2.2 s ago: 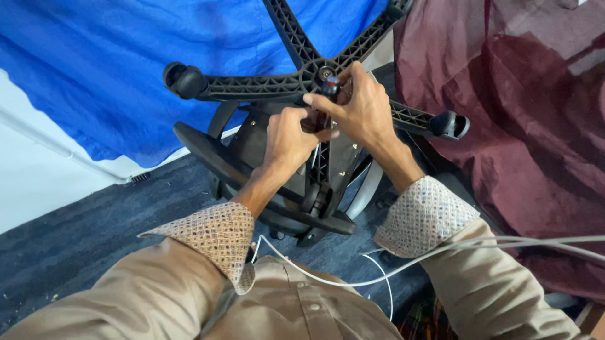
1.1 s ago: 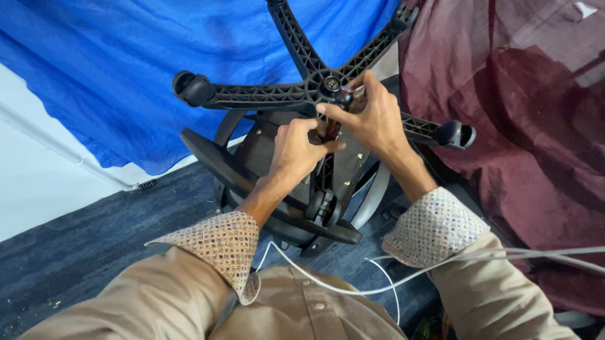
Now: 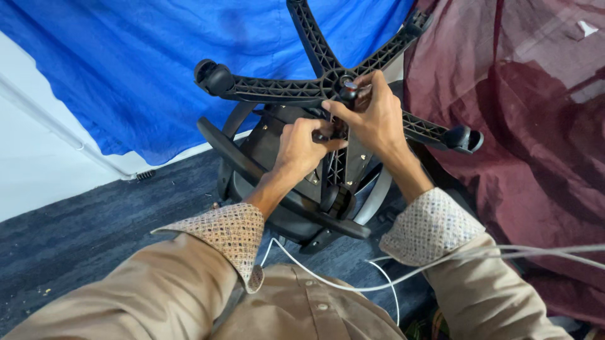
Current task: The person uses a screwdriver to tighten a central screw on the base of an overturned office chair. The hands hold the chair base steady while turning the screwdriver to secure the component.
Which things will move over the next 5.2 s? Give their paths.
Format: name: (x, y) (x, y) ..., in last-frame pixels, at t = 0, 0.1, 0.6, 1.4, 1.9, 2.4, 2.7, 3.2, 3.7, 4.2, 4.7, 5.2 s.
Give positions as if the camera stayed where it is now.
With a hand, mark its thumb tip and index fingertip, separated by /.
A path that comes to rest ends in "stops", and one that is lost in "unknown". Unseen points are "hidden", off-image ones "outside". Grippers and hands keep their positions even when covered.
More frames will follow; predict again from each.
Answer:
red and black screwdriver: (338, 121) (342, 120) (345, 119) (384, 125) (366, 155) (365, 157) (381, 167) (387, 179) (387, 179) (386, 179) (384, 188) (381, 185)
black office chair: (314, 146) (314, 146) (314, 146) (314, 143) (319, 140) (319, 136) (322, 140) (323, 152) (320, 155) (319, 158) (336, 156) (327, 153)
left hand: (344, 144)/(333, 130) (341, 145)/(334, 135) (345, 140)/(333, 137) (345, 175)/(325, 161) (245, 131)/(217, 105) (242, 146)/(218, 136) (249, 155)/(224, 146) (254, 178)/(225, 174) (265, 191)/(220, 180) (270, 198)/(221, 186) (263, 178)/(232, 160) (265, 195)/(232, 182)
right hand: (331, 105)/(358, 90) (335, 95)/(345, 80) (329, 111)/(358, 98) (389, 97)/(384, 109) (342, 150)/(361, 165) (349, 148)/(360, 168) (363, 158)/(368, 178) (369, 173)/(375, 187) (369, 171)/(377, 192) (369, 173)/(376, 189) (366, 176)/(372, 194) (364, 175)/(371, 193)

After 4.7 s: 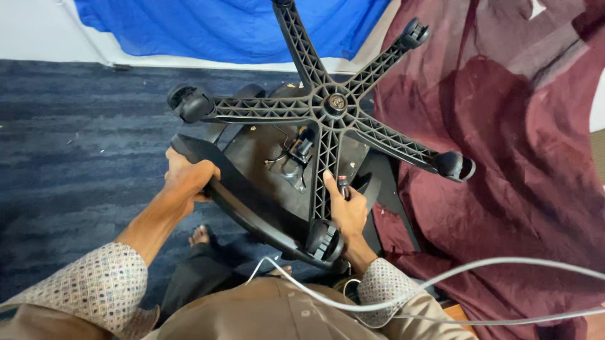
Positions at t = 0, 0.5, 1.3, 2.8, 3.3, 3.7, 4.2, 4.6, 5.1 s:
red and black screwdriver: (345, 190) (342, 186) (350, 144) (317, 159) stops
black office chair: (298, 153) (288, 148) (264, 166) (288, 191) stops
left hand: (214, 172)/(182, 150) (215, 192)/(178, 175) (300, 184)/(283, 160) (316, 177)/(316, 159) (312, 173)/(317, 162) (322, 184)/(315, 167) (318, 174)/(318, 158) (311, 170)/(321, 167) (312, 170)/(321, 168)
right hand: (326, 176)/(333, 195) (325, 175)/(332, 194) (358, 123)/(364, 104) (333, 136)/(326, 109) (320, 141)/(326, 119) (306, 148)/(329, 120) (307, 145)/(327, 117) (316, 153)/(319, 123) (316, 159)/(318, 126)

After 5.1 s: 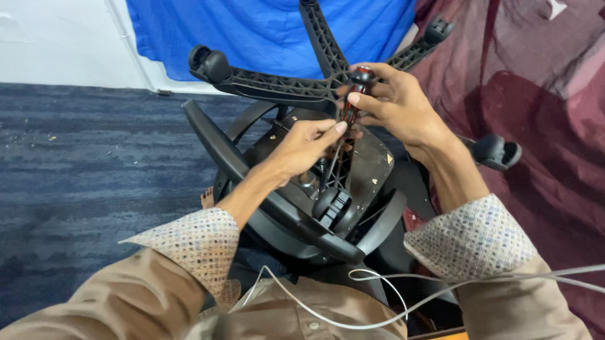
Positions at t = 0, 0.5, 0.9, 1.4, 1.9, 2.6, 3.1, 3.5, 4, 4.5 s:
left hand: (345, 127)/(356, 132) (341, 126)/(349, 133) (347, 133)/(353, 136) (346, 131)/(350, 130) (346, 132)/(348, 130) (343, 129)/(348, 137) (345, 131)/(346, 129) (348, 133)/(341, 126) (346, 129)/(347, 127) (343, 128)/(349, 131)
right hand: (350, 96)/(354, 72) (353, 95)/(354, 72) (340, 93)/(352, 74) (334, 91)/(359, 75) (336, 91)/(364, 78) (352, 89)/(351, 78) (340, 92)/(352, 75) (343, 97)/(360, 74) (350, 92)/(350, 69) (345, 90)/(348, 73)

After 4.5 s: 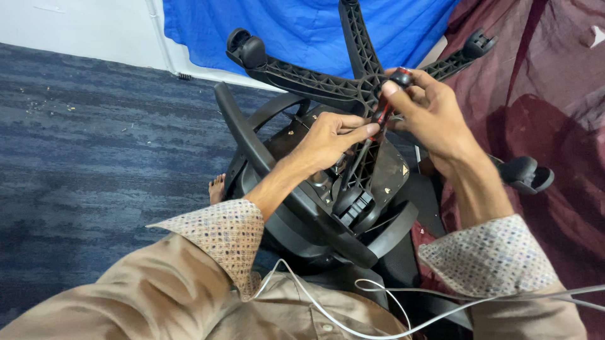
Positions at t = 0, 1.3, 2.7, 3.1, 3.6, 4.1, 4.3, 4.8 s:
red and black screwdriver: (380, 115) (385, 118) (380, 116) (382, 115) (381, 116) (382, 119) (380, 113) (373, 89)
black office chair: (338, 161) (338, 161) (338, 161) (338, 161) (338, 161) (338, 161) (344, 152) (349, 135)
left hand: (376, 130)/(379, 133) (382, 133)/(379, 132) (374, 129)/(379, 130) (374, 132)/(374, 138) (381, 133)/(384, 129) (359, 144)/(344, 141) (357, 131)/(344, 129) (353, 99)/(335, 97)
right hand: (387, 90)/(389, 73) (384, 96)/(403, 75) (391, 94)/(398, 70) (385, 91)/(397, 71) (375, 94)/(393, 75) (374, 98)/(399, 70) (379, 82)/(394, 60) (387, 60)/(394, 42)

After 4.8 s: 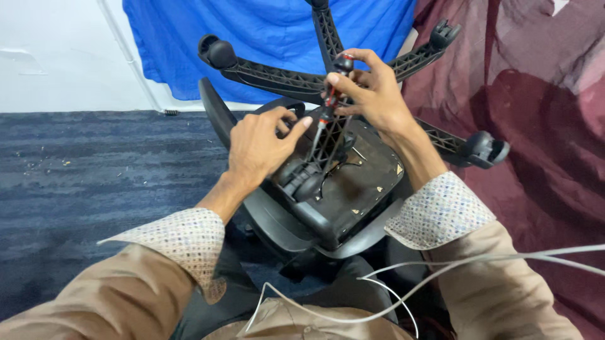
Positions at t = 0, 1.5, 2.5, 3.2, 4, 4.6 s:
left hand: (309, 120)/(294, 120) (323, 117)/(328, 115) (323, 121)/(330, 122) (327, 121)/(324, 116) (323, 120)/(325, 121) (323, 119)/(328, 118)
right hand: (334, 78)/(339, 58) (327, 83)/(328, 62) (325, 85)/(328, 72) (313, 90)/(327, 78) (323, 80)/(329, 68) (326, 85)/(331, 69)

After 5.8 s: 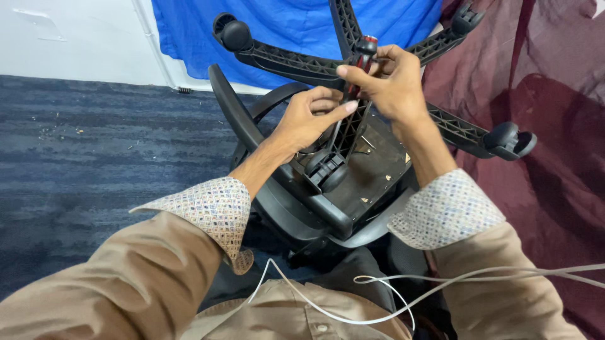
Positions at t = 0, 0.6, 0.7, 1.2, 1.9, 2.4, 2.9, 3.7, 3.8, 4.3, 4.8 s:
left hand: (349, 105)/(344, 97) (348, 104)/(346, 99) (346, 103)/(348, 103) (348, 104)/(350, 102) (346, 102)/(352, 113) (345, 100)/(352, 106) (346, 100)/(356, 111) (349, 106)/(350, 103) stops
right hand: (341, 67)/(358, 57) (342, 68)/(365, 49) (340, 66)/(360, 47) (340, 65)/(355, 53) (358, 65)/(357, 50) (353, 66)/(355, 54) (357, 70)/(365, 42) (337, 67)/(359, 52) (339, 64)/(354, 51) (337, 63)/(361, 45) (342, 59)/(363, 47)

